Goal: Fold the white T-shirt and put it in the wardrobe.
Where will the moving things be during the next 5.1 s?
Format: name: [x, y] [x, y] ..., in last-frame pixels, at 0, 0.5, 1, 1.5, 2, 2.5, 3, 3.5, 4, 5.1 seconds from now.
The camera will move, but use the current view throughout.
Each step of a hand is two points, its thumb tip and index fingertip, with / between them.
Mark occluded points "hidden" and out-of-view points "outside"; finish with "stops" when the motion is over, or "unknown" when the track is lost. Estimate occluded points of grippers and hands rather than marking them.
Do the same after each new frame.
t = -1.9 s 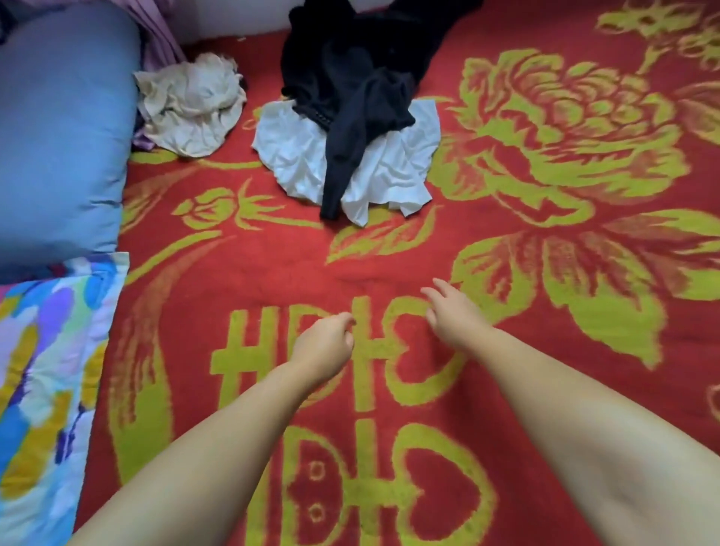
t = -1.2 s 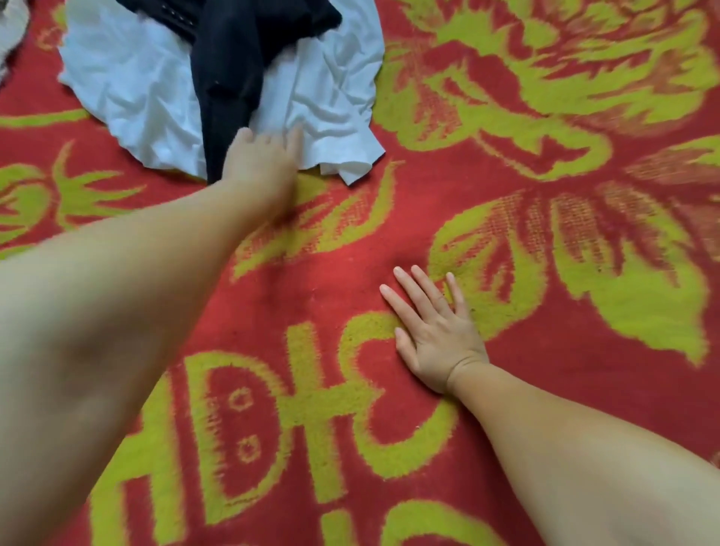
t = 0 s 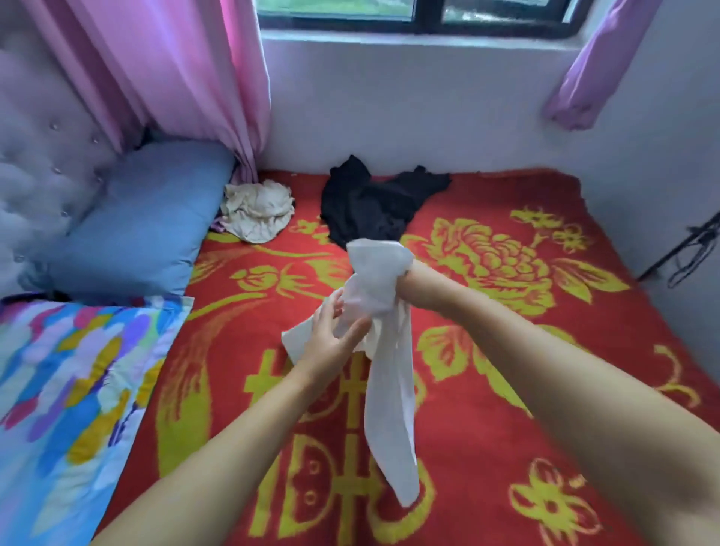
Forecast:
white T-shirt: [382, 338] [426, 285] [402, 363] [330, 424] [331, 393] [427, 461] [328, 514] [322, 384] [398, 429] [407, 379]
left hand: [376, 317]/[353, 288] [384, 332]/[377, 338] [325, 267]/[343, 282] [329, 203]/[346, 231] [219, 211]/[250, 229] [454, 283]/[429, 297] [350, 145]/[376, 147] [382, 326]/[375, 283] [358, 62]/[389, 87] [294, 160]/[297, 187]
right hand: [380, 283]/[379, 293] [479, 39]/[464, 55] [521, 221]/[518, 221] [363, 302]/[379, 324] [437, 167]/[411, 192] [431, 115]/[414, 169] [383, 210]/[393, 222] outside [399, 27]/[405, 104] [465, 7]/[480, 35]

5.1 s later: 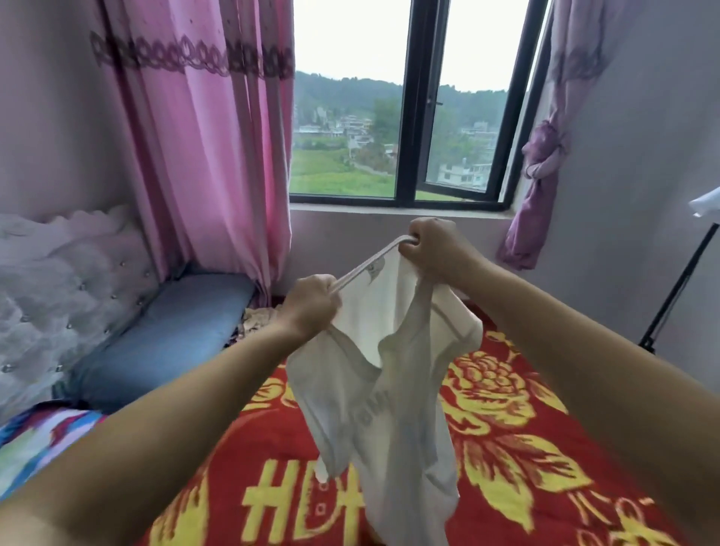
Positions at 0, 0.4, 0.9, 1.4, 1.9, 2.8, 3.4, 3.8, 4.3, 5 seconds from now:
white T-shirt: [388, 394] [374, 394] [345, 405] [387, 415] [363, 372] [351, 371] [357, 384] [354, 506] [354, 492] [354, 493]
left hand: [329, 294]/[331, 307] [302, 238]/[290, 253] [270, 269]/[259, 275] [362, 258]/[370, 269] [362, 232]/[360, 195] [347, 236]/[326, 238] [355, 395]/[359, 393] outside [337, 537]/[327, 521] outside
right hand: [406, 239]/[413, 249] [464, 257]/[474, 270] [454, 266]/[462, 275] [368, 248]/[371, 275] [385, 253]/[372, 263] [415, 254]/[400, 260] [422, 401]/[418, 409] outside [384, 525]/[378, 518] outside

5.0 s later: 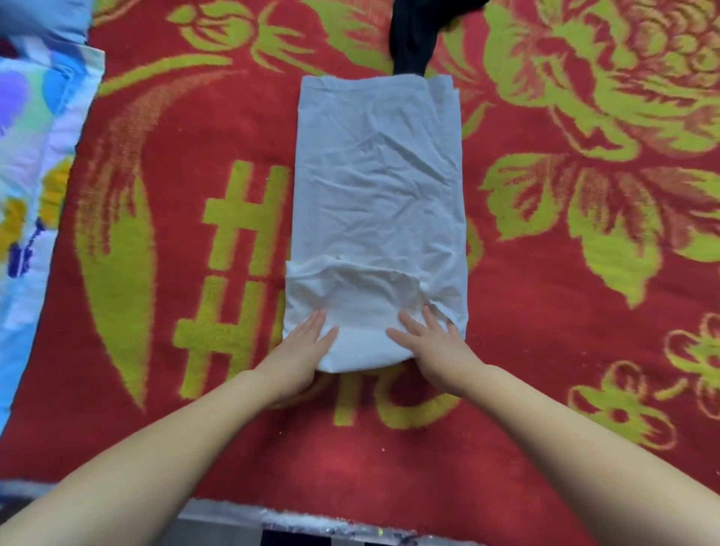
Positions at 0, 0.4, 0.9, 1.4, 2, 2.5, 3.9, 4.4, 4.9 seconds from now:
white T-shirt: [377, 231] [375, 313] [377, 289] [376, 290] [372, 343] [369, 300] stops
left hand: [297, 351]/[330, 319] [285, 385]/[297, 393] [360, 329]/[355, 294] [345, 359]/[348, 308] [282, 349]/[275, 358] [331, 266]/[324, 231] [292, 348]/[279, 343] [269, 352]/[269, 357] [343, 286]/[333, 254]
right hand: [425, 345]/[387, 327] [429, 378]/[428, 385] [375, 328]/[371, 297] [417, 342]/[411, 297] [467, 371]/[467, 383] [389, 271]/[381, 242] [455, 337]/[460, 351] [478, 343]/[484, 352] [380, 282]/[384, 251]

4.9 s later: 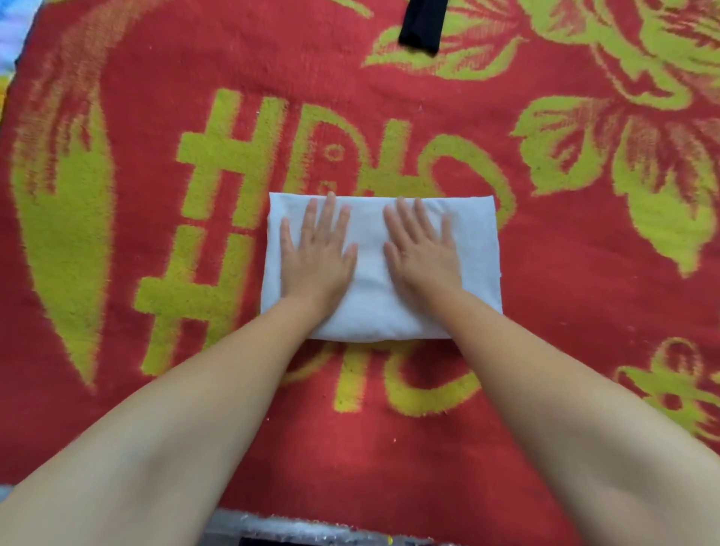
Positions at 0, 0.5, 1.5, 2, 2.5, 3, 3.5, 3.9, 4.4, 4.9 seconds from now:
white T-shirt: [380, 268] [382, 267] hidden hidden hidden hidden hidden outside outside outside
left hand: [348, 243]/[336, 206] [344, 355]/[343, 292] unknown
right hand: [393, 239]/[396, 206] [394, 349]/[387, 296] unknown

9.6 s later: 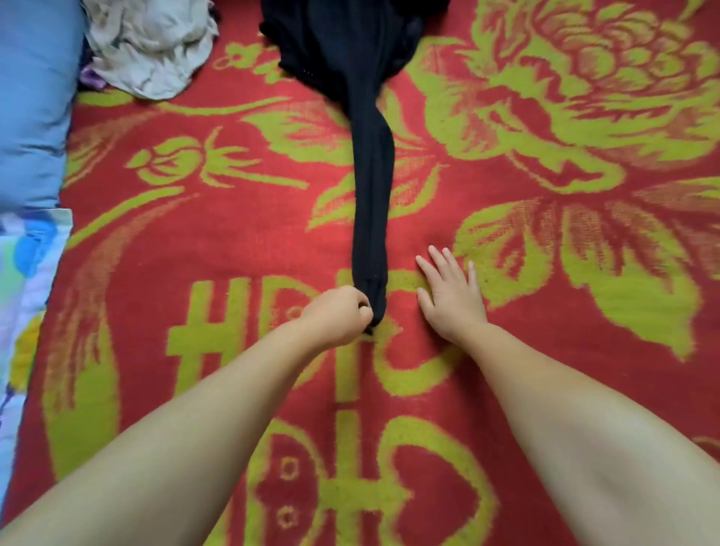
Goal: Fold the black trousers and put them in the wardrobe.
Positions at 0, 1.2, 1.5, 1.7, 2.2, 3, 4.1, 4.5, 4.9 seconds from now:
black long-sleeved top: [354, 51] hidden [393, 526] outside hidden hidden hidden hidden hidden

